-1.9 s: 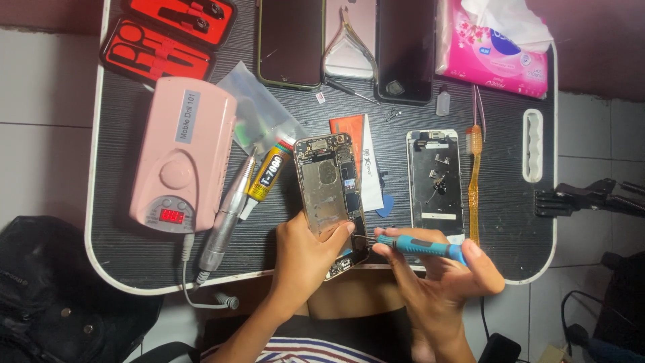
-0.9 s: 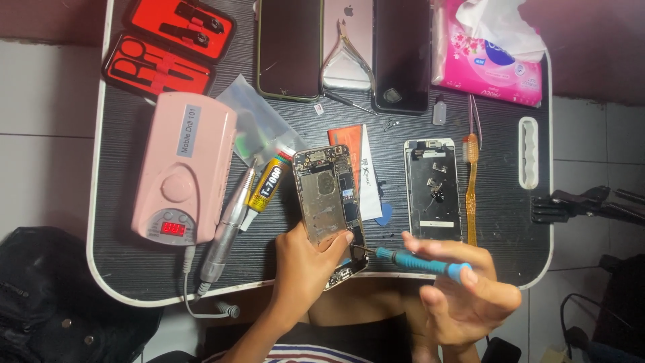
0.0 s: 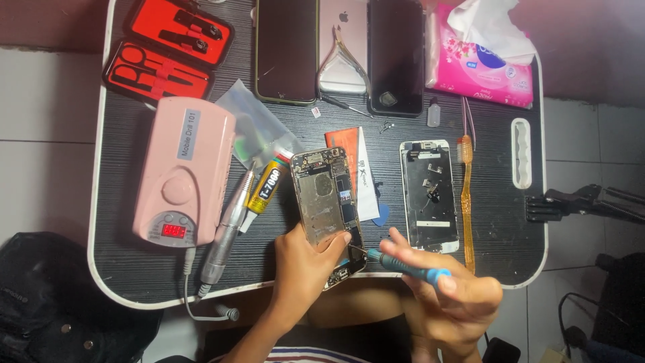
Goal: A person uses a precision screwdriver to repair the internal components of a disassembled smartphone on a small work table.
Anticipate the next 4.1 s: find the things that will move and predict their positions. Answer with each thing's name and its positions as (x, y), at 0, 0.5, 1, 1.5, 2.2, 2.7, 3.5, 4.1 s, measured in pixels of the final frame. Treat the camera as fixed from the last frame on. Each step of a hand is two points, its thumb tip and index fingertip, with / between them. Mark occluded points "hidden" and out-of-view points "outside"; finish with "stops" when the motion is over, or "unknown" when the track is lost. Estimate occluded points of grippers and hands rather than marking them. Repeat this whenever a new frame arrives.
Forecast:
blue precision screwdriver: (403, 266) (411, 261) (410, 263) (406, 269) (418, 264) (494, 269) (522, 287) (504, 268)
right hand: (410, 283)/(443, 284) (405, 270)/(461, 273) (383, 272)/(459, 277) (377, 273)/(446, 286) (398, 257)/(466, 281) (514, 269)/(512, 266) (502, 278)/(546, 289) (483, 260)/(524, 269)

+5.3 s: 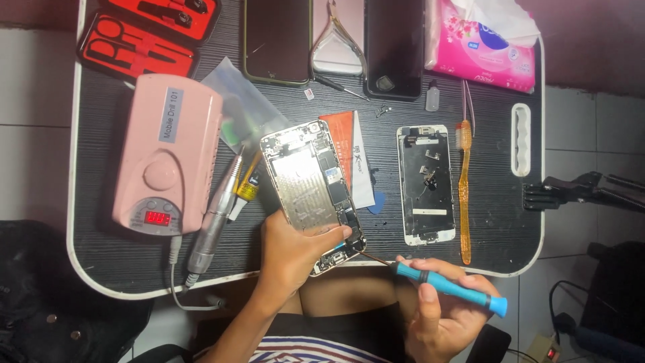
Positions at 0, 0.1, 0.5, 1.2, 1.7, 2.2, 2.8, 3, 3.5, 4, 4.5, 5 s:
blue precision screwdriver: (441, 284) (439, 286) (434, 279) (432, 281) (433, 282) (431, 282) (417, 278) (417, 276) (407, 283) (400, 282) (397, 288) (397, 280)
left hand: (350, 229)/(335, 202) (349, 229)/(336, 205) (349, 229)/(339, 210) (347, 229)/(335, 215) (348, 229)/(336, 216) (346, 229)/(333, 217) (343, 229)/(331, 217) (345, 229)/(331, 218) (345, 230)/(329, 214) (346, 229)/(329, 215) (345, 230)/(323, 199) (345, 226)/(325, 201)
right hand: (427, 285)/(466, 281) (423, 287)/(463, 281) (419, 279)/(455, 275) (417, 281)/(453, 277) (417, 283)/(455, 279) (415, 284)/(451, 278) (398, 279)/(431, 277) (393, 272)/(462, 275) (410, 293)/(459, 307) (414, 299)/(448, 313) (409, 302)/(438, 321) (396, 291)/(434, 310)

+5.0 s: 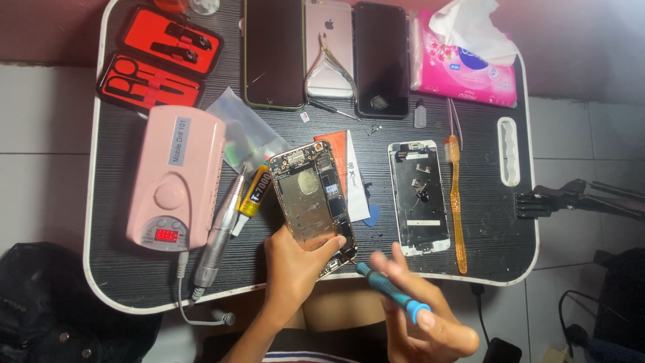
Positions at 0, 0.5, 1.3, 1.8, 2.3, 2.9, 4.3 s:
blue precision screwdriver: (388, 287) (385, 284) (390, 295) (395, 284) (406, 274) (404, 279) (399, 277)
right hand: (389, 299)/(421, 313) (414, 309)/(374, 273) (401, 303)/(412, 312) (395, 296)/(440, 310) (404, 279)/(457, 289) (390, 270)/(455, 308) (378, 275)/(442, 300)

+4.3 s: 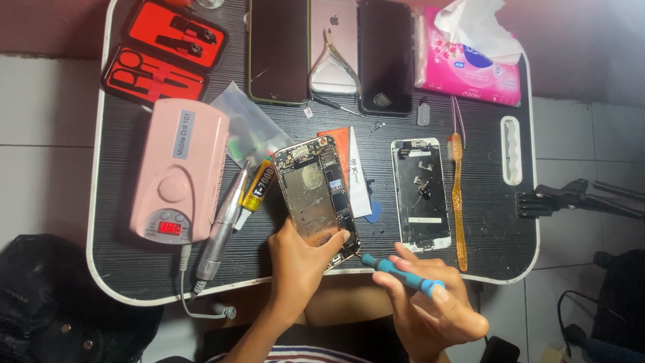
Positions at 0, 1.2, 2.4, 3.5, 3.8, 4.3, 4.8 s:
blue precision screwdriver: (398, 272) (396, 273) (395, 278) (395, 287) (396, 284) (424, 257) (434, 262)
right hand: (378, 270)/(442, 295) (392, 293)/(438, 295) (394, 286)/(429, 296) (368, 294)/(433, 321) (394, 292)/(437, 315) (420, 250)/(480, 267) (430, 260)/(494, 278)

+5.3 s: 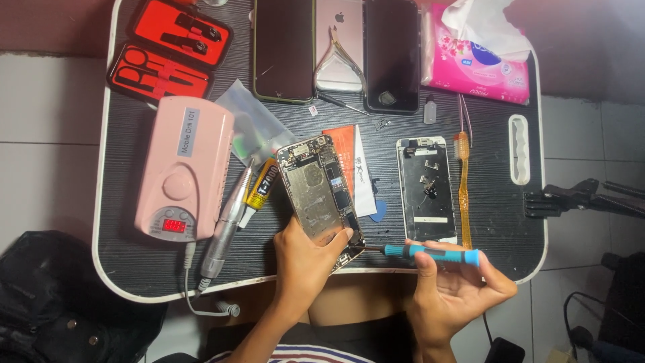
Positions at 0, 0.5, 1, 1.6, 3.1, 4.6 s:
opened smartphone chassis: (321, 205) (319, 205) (320, 205) (320, 204) (323, 209) (311, 224)
blue precision screwdriver: (423, 253) (423, 249) (424, 250) (424, 252) (489, 260) (381, 261)
left hand: (348, 232)/(327, 216) (347, 232)/(328, 213) (346, 233)/(328, 213) (346, 232)/(326, 219) (354, 241)/(333, 213) (333, 230)/(335, 217)
right hand: (422, 252)/(477, 263) (423, 246)/(475, 250) (422, 247)/(478, 255) (420, 250)/(477, 262) (498, 262)/(561, 253) (359, 262)/(347, 253)

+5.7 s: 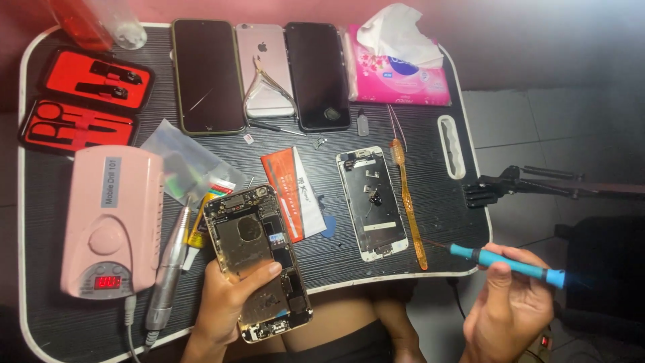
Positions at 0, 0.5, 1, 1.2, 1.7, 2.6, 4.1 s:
opened smartphone chassis: (258, 263) (262, 263) (266, 263) (266, 263) (270, 260) stops
blue precision screwdriver: (499, 262) (441, 252) (448, 255) (443, 257) (416, 253) (376, 259) (380, 269)
left hand: (277, 267)/(273, 250) (284, 262)/(278, 250) (286, 265)/(282, 250) (286, 265)/(281, 253) (290, 257)/(282, 243) stops
right hand: (498, 259)/(505, 253) (435, 247)/(465, 252) (446, 244)/(474, 255) (451, 252)/(467, 253) (430, 247)/(426, 248) (384, 253)/(395, 255) (379, 268)/(401, 263)

